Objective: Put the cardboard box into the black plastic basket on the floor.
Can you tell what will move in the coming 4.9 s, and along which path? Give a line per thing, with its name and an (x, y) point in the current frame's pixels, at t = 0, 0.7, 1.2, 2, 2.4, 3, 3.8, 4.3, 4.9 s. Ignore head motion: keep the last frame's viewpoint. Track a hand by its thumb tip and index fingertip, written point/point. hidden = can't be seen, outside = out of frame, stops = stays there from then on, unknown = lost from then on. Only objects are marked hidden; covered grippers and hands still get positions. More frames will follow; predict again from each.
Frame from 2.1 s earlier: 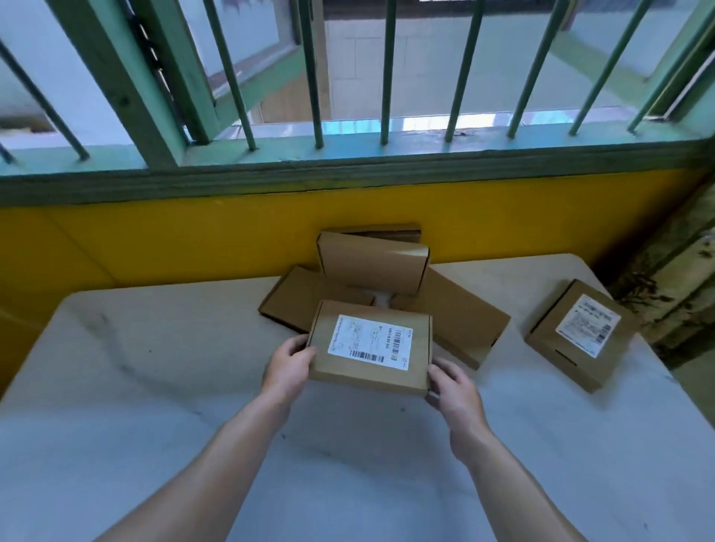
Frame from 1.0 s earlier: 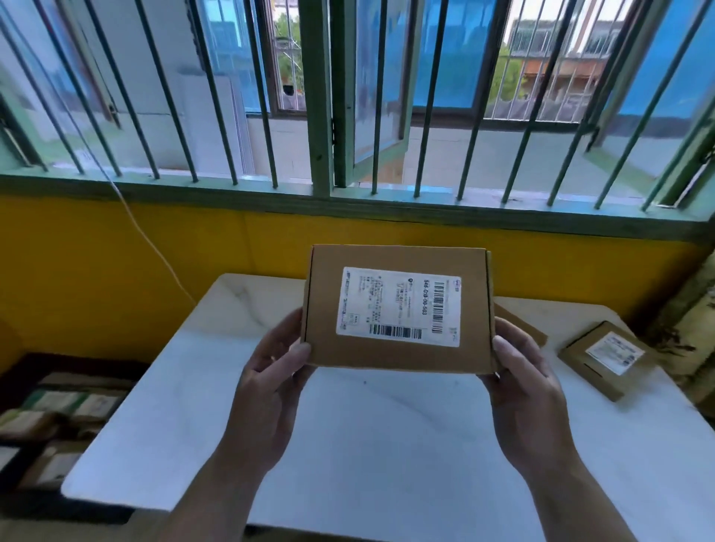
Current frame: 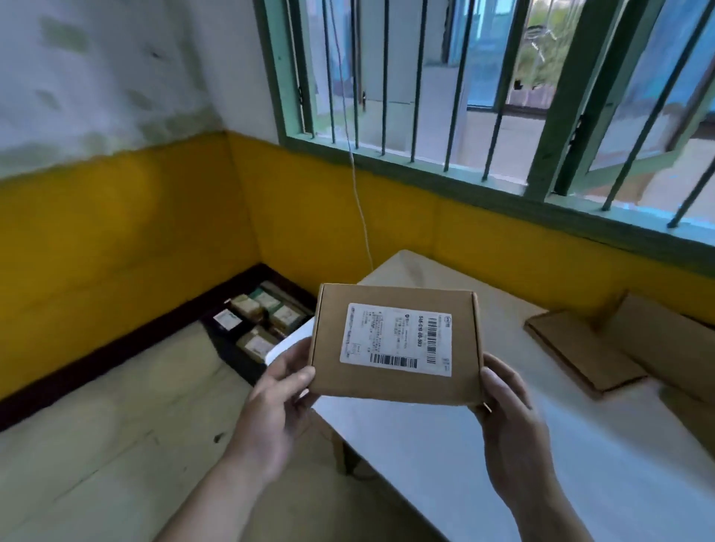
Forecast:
brown cardboard box with white label: (397, 343) (185, 299) (222, 286) (254, 320) (258, 333) stops
left hand: (315, 373)/(321, 338) (132, 324)/(133, 307) (185, 293)/(189, 285) (240, 314)/(244, 314) (242, 329)/(248, 329) (245, 291)/(249, 296) (266, 233)/(273, 235) (310, 299)/(320, 304) (467, 348)/(475, 349)
right hand: (482, 374)/(466, 356) (229, 296)/(229, 295) (251, 290)/(254, 288) (262, 325)/(262, 328) (264, 340)/(262, 345) (262, 303)/(268, 307) (270, 252)/(277, 252) (317, 343)/(326, 339) (499, 418)/(503, 413)

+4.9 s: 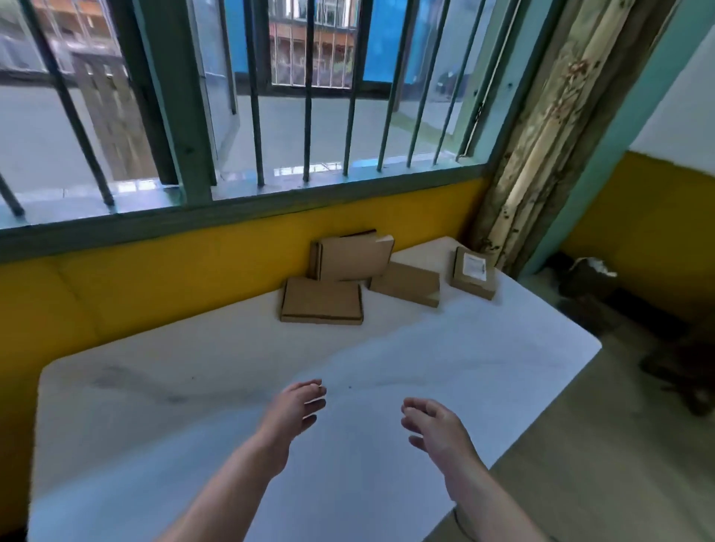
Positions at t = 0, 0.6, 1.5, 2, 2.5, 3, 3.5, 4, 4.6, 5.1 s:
brown cardboard box with white label: (322, 301) (322, 301) (318, 324) (333, 344) (353, 319) (373, 261) (300, 327) outside outside outside
left hand: (320, 391)/(326, 384) (296, 310)/(276, 307) (292, 346)/(281, 349) (267, 351)/(278, 349) (324, 330)/(315, 313) (353, 270)/(322, 246) (283, 371)/(229, 367) unknown
right hand: (407, 410)/(402, 402) (374, 322)/(373, 319) (375, 320)/(367, 319) (390, 314)/(379, 323) (412, 284)/(396, 271) (445, 232)/(421, 213) (368, 279)/(346, 262) outside outside outside

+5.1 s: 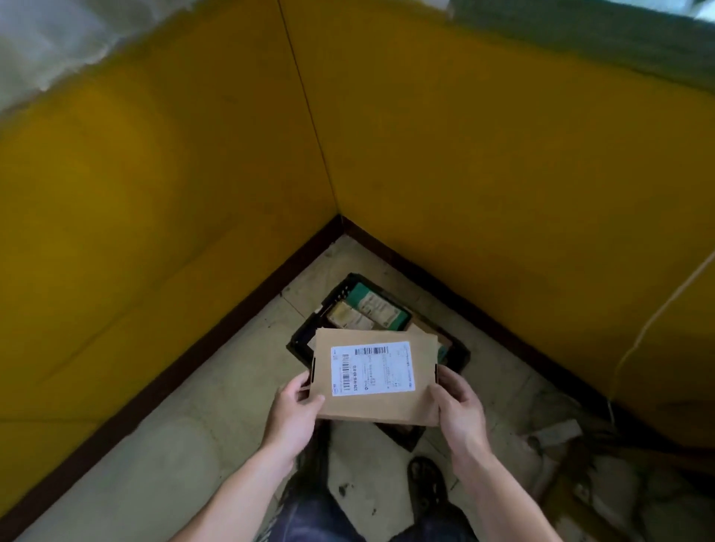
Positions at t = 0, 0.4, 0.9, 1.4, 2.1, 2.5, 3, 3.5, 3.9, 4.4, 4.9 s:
brown cardboard box with white label: (374, 375) (338, 354) (333, 358) (332, 355) (335, 361) stops
left hand: (319, 394)/(307, 367) (294, 339)/(297, 327) (312, 340)/(314, 338) (312, 340)/(318, 339) (317, 298)/(327, 299) (423, 371)/(440, 378) unknown
right hand: (433, 383)/(437, 362) (361, 361)/(371, 351) (350, 363)/(349, 363) (349, 361)/(345, 364) (355, 347)/(371, 345) (456, 484)/(476, 469) unknown

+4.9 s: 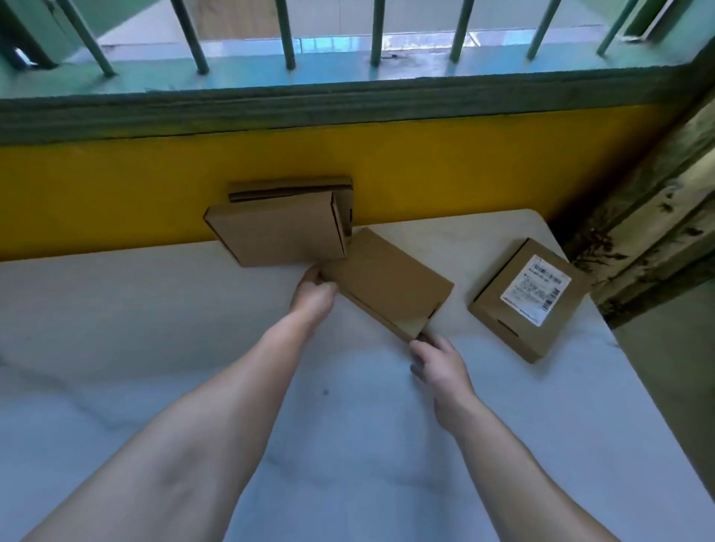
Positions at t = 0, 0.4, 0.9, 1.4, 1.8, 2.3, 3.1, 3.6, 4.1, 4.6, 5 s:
brown cardboard box with white label: (387, 283) (364, 333) (267, 408) (201, 454) (184, 414) (147, 396) outside outside outside outside outside
left hand: (337, 279)/(331, 264) (300, 327)/(298, 325) (174, 470)/(176, 413) (63, 472)/(76, 445) (10, 446)/(44, 405) outside outside unknown
right hand: (411, 342)/(412, 328) (419, 375)/(419, 369) (334, 459)/(336, 448) (301, 427)/(288, 425) (286, 397)/(274, 384) (322, 389)/(290, 322) outside outside outside outside outside

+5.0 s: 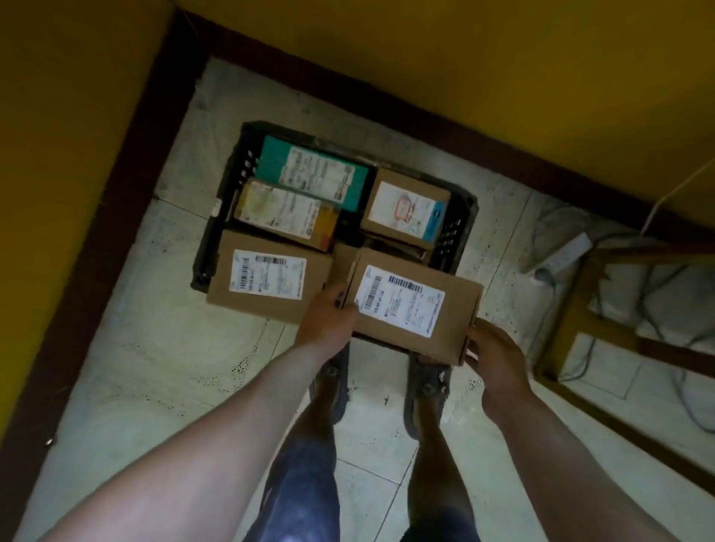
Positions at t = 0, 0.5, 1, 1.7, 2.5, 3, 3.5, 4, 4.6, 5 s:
brown cardboard box with white label: (268, 276) (268, 276) (262, 262) (249, 261) stops
brown cardboard box with white label: (412, 306) (389, 291) (378, 288) (377, 296) stops
left hand: (359, 298)/(366, 286) (339, 297)/(336, 280) (307, 299)/(303, 257) (358, 298)/(366, 268) unknown
right hand: (468, 329)/(458, 318) (433, 315)/(425, 308) (419, 314)/(420, 300) (459, 334)/(453, 325) unknown

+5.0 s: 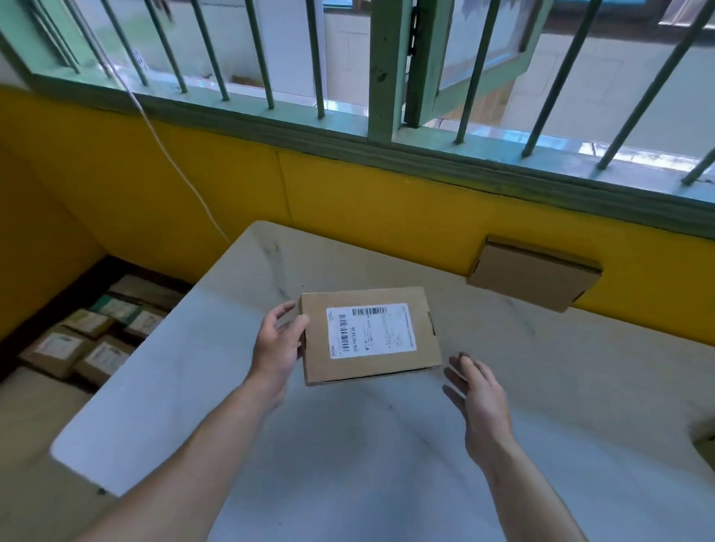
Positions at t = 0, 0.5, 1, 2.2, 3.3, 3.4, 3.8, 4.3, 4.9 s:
brown cardboard box with white label: (370, 333) (304, 332) (5, 362) outside (43, 315) (64, 321) (125, 321) (131, 312) (50, 272)
left hand: (307, 316)/(298, 302) (204, 325)/(216, 315) outside outside (12, 314)/(22, 305) (37, 318)/(47, 311) (101, 320)/(112, 317) (110, 314)/(116, 311) (46, 264)/(59, 263)
right hand: (461, 360)/(455, 354) (380, 330)/(370, 322) (98, 334)/(82, 322) outside (66, 319)/(73, 319) (87, 327)/(91, 325) (139, 330)/(144, 325) (146, 326)/(138, 323) (67, 286)/(85, 286)

